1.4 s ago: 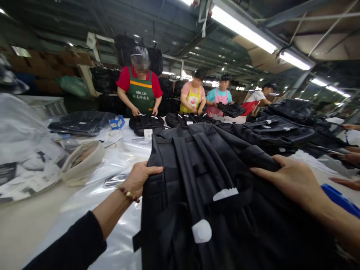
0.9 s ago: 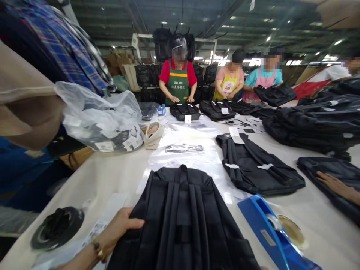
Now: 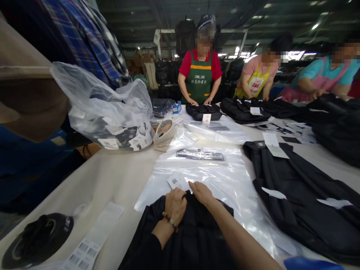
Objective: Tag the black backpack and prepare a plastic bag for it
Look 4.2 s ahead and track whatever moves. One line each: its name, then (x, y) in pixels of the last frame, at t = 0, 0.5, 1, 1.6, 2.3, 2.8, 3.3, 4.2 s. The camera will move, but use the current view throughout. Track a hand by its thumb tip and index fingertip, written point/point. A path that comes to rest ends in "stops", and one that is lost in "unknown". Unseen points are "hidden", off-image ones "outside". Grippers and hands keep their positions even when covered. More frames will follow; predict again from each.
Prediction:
paper hang tags: (177, 182) (183, 180) (193, 170) (216, 187) (194, 187) (201, 172) (202, 172) (184, 245)
left hand: (183, 199)/(189, 197) (187, 200)/(193, 195) (186, 194)/(179, 187) (187, 188)/(187, 190) (178, 179)/(174, 181) (193, 180)/(194, 180) (186, 194)/(188, 190) (189, 199)/(194, 197)
right hand: (188, 183)/(190, 189) (184, 178)/(185, 182) (195, 173)/(196, 167) (218, 191)/(217, 183) (196, 188)/(197, 190) (192, 184)/(191, 178) (198, 179)/(197, 176) (191, 237)/(178, 232)

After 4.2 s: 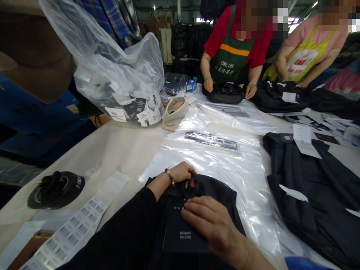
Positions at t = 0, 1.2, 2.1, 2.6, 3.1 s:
black backpack: (188, 229) (201, 238) (204, 225) (209, 219) (199, 209)
paper hang tags: (184, 225) (181, 219) (190, 218) hidden hidden
left hand: (194, 181)/(199, 181) (206, 186)/(195, 177) (204, 186)/(195, 177) (212, 223)/(209, 225) (212, 217)/(207, 216)
right hand: (194, 221)/(180, 214) (204, 257)/(193, 226) unknown

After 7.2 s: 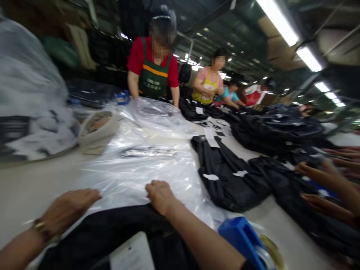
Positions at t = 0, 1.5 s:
right hand: (149, 198)/(148, 194) (190, 186)/(193, 182)

